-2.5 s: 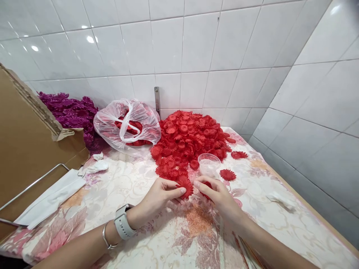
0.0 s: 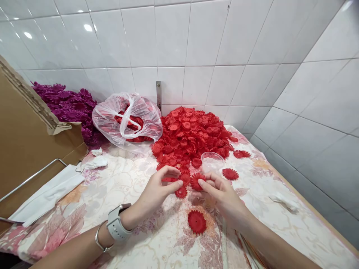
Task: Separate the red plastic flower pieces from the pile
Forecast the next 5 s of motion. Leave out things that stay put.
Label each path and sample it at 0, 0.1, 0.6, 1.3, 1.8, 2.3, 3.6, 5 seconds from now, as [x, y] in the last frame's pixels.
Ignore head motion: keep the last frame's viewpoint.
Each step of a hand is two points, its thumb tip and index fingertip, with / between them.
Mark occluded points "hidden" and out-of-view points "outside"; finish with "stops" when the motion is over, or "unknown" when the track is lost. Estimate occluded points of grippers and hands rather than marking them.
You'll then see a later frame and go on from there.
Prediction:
red plastic flower piece: [197, 182] [194, 186] [198, 194] [195, 184] [191, 188] [197, 192] [202, 179] hidden
stack of red plastic flowers: [197, 221] [197, 221] [197, 221] [197, 221] [197, 221] [197, 221] [197, 221] [194, 190]
left hand: [185, 185]/[183, 177] [183, 181]/[181, 177] [195, 195]/[194, 200] [189, 187]/[190, 180] [190, 189]/[185, 182] [196, 195]/[196, 197] [173, 168]/[170, 170] [192, 193]/[192, 192]
right hand: [197, 180]/[198, 182] [195, 183]/[194, 179] [188, 194]/[197, 190] [197, 187]/[193, 175] [192, 189]/[191, 191] [191, 192]/[201, 196] [203, 179]/[207, 184] [195, 188]/[192, 186]

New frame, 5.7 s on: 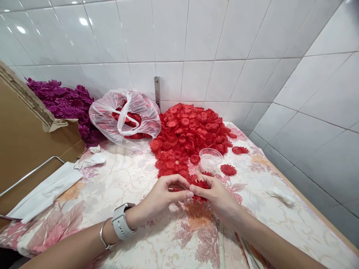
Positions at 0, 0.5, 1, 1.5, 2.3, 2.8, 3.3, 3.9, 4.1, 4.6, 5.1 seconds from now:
stack of red plastic flowers: [199, 189] [196, 185] [203, 185] [202, 191] [209, 188] [202, 181] [200, 191] [200, 179] [197, 178] [195, 188] [195, 189]
left hand: [194, 194]/[190, 192] [188, 183]/[184, 182] [190, 188]/[191, 187] [188, 189]/[175, 193] [183, 176]/[180, 182] [176, 172]/[179, 164] [192, 190]/[188, 190] [182, 175]/[177, 177] [178, 174]/[175, 169] [191, 191]/[187, 189] [189, 188]/[186, 186]
right hand: [188, 185]/[204, 191] [198, 174]/[201, 183] [192, 180]/[193, 185] [186, 191]/[191, 196] [194, 181]/[199, 190] [194, 177]/[191, 182] [185, 193]/[192, 194] [194, 178]/[190, 182] [196, 176]/[190, 182] [191, 181]/[193, 194] [191, 184]/[194, 195]

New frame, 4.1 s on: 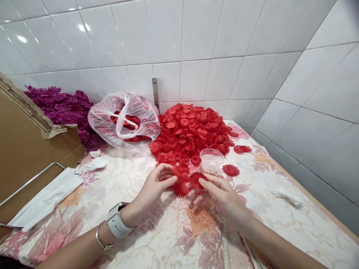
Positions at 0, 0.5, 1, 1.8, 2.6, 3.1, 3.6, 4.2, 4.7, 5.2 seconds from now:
stack of red plastic flowers: [197, 181] [196, 192] [196, 193] [194, 186] [197, 188] [200, 186] [211, 209] stops
left hand: [179, 176]/[175, 172] [192, 194]/[188, 193] [190, 191]/[187, 189] [187, 185]/[184, 185] [182, 194]/[180, 201] [185, 187]/[187, 197] [187, 188]/[185, 192] [190, 189]/[188, 189] [186, 188]/[184, 187] [192, 197]/[191, 194]
right hand: [196, 179]/[191, 185] [191, 184]/[195, 197] [191, 187]/[195, 199] [200, 191]/[190, 191] [205, 176]/[207, 182] [204, 184]/[197, 175] [190, 188]/[202, 198] [191, 194]/[191, 179] [193, 183]/[195, 187] [189, 190]/[200, 196]

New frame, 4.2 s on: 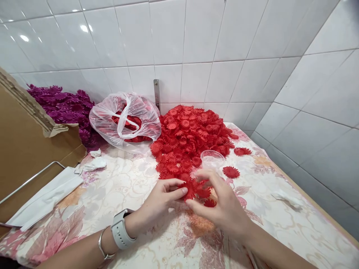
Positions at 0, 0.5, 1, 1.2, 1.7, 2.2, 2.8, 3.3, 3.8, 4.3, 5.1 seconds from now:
red plastic flower piece: hidden hidden hidden hidden [193, 189] [190, 213] stops
left hand: [191, 190]/[189, 190] [186, 189]/[185, 188] [193, 198]/[191, 195] [193, 199]/[193, 200] [172, 176]/[170, 171] [190, 193]/[187, 199] [194, 197]/[189, 198] [190, 192]/[185, 198] [187, 187]/[187, 199] [189, 189]/[182, 202] [191, 196]/[186, 199]
right hand: [192, 195]/[191, 180] [194, 184]/[195, 188] [190, 192]/[201, 197] [189, 192]/[205, 197] [195, 185]/[194, 188] [190, 189]/[206, 196] [191, 189]/[203, 194] [194, 186]/[204, 192] [203, 185]/[203, 190] [194, 190]/[189, 186] [191, 193]/[195, 195]

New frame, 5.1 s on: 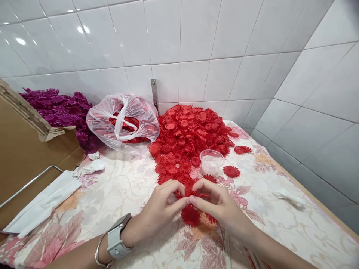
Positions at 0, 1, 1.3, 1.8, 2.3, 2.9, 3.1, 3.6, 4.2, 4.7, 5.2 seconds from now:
left hand: [191, 198]/[186, 202] [178, 180]/[176, 185] [168, 168]/[168, 174] [177, 177]/[175, 182] [195, 204]/[194, 205] [159, 166]/[156, 166] [161, 168]/[159, 170] [154, 161]/[155, 165] [163, 171]/[164, 177] [162, 159]/[163, 162] [172, 165]/[171, 168]
right hand: [190, 195]/[194, 197] [195, 186]/[197, 198] [193, 185]/[204, 197] [190, 187]/[191, 194] [186, 192]/[205, 201] [198, 186]/[191, 180] [197, 189]/[190, 190] [199, 191]/[192, 194] [201, 186]/[193, 186] [197, 201]/[191, 208] [199, 204]/[192, 208]

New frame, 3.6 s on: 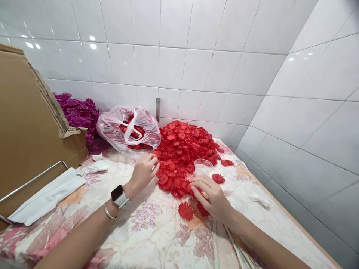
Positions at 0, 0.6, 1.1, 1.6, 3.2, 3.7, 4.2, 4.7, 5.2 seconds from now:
left hand: [158, 163]/[159, 167] [165, 173]/[165, 178] [165, 162]/[165, 166] [173, 168]/[171, 171] [154, 151]/[151, 149] [145, 136]/[144, 132] [146, 144]/[145, 139] [168, 163]/[169, 161] [180, 176]/[174, 175]
right hand: [195, 187]/[189, 190] [196, 184]/[191, 184] [193, 195]/[189, 201] [195, 197]/[189, 200] [196, 194]/[191, 197] [195, 192]/[190, 195] [196, 193]/[191, 198] [190, 186]/[188, 193] [188, 185]/[185, 189]

